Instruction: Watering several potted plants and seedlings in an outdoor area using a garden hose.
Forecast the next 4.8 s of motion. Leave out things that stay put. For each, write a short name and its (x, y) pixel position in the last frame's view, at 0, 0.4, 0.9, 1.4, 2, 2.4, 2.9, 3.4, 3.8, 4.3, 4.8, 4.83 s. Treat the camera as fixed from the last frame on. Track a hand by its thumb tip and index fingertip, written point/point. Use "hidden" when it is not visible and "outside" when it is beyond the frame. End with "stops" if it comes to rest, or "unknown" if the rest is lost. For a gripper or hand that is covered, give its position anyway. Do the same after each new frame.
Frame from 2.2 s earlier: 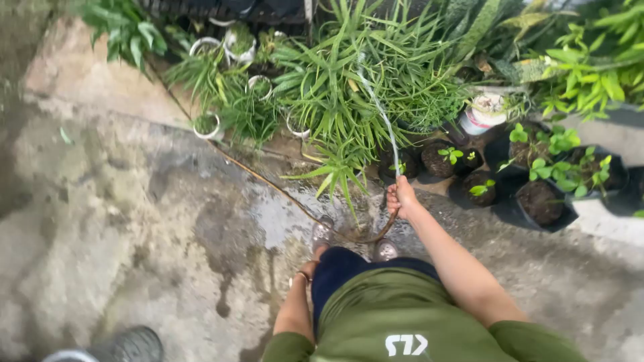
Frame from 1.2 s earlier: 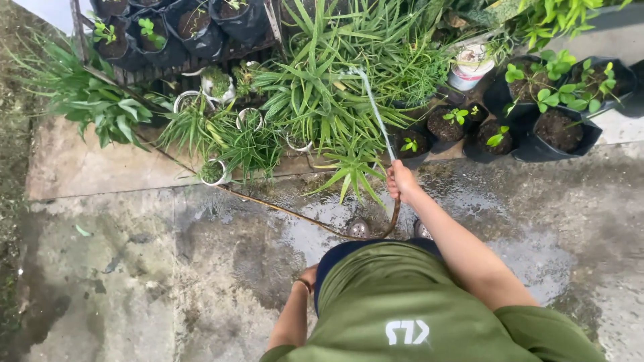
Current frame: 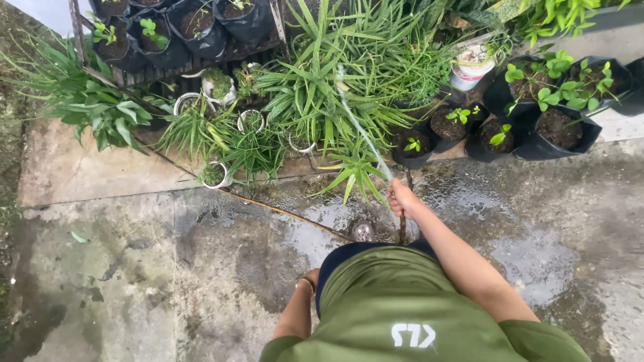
left hand: (337, 269)/(337, 273) (331, 262)/(332, 266) (332, 268)/(335, 264) (337, 263)/(343, 258) (357, 226)/(357, 227) (396, 186)/(403, 193) (393, 193)/(393, 203) (394, 201)/(398, 213) (399, 204)/(402, 216) stops
right hand: (390, 183)/(389, 194) (402, 179)/(398, 192) (408, 181)/(402, 190) (409, 182)/(403, 195) (402, 184)/(395, 194) (407, 157)/(398, 169) (395, 170)/(390, 178) (384, 184)/(381, 193) (391, 182)/(387, 194) stops

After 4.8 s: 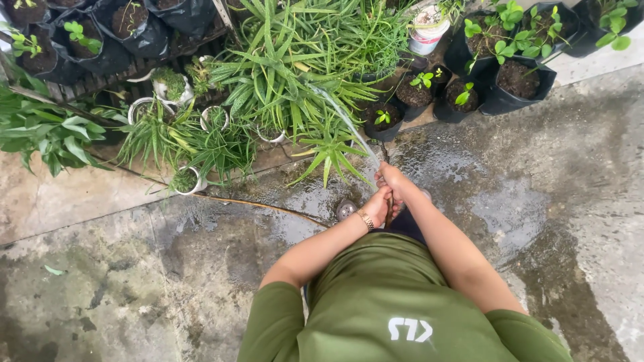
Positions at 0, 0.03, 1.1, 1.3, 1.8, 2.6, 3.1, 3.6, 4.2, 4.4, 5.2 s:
right hand: (379, 166)/(377, 177) (379, 167)/(377, 177) (395, 165)/(389, 173) (399, 165)/(391, 173) (399, 166)/(392, 174) (390, 168)/(385, 177) (396, 168)/(389, 177) (398, 167)/(391, 174) (395, 166)/(388, 173) (395, 166)/(388, 173) (398, 161)/(390, 169)

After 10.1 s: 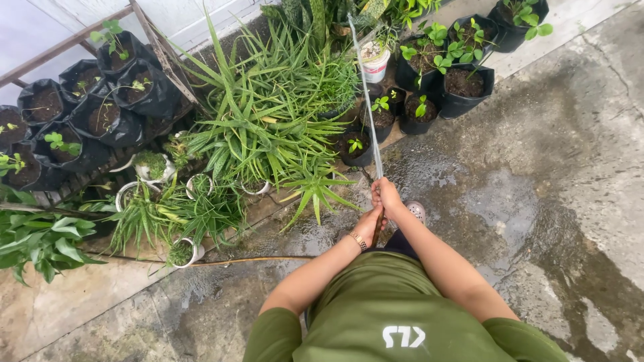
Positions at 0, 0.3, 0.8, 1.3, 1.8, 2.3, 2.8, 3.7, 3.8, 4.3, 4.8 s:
left hand: (381, 201)/(386, 212) (382, 202)/(387, 210) (384, 202)/(389, 210) (390, 203)/(395, 214) (393, 203)/(396, 215) stops
right hand: (379, 181)/(374, 189) (380, 180)/(374, 188) (383, 179)/(377, 187) (390, 181)/(384, 190) (392, 183)/(385, 190) (390, 183)/(384, 191) (390, 183)/(384, 193) (398, 184)/(390, 192) stops

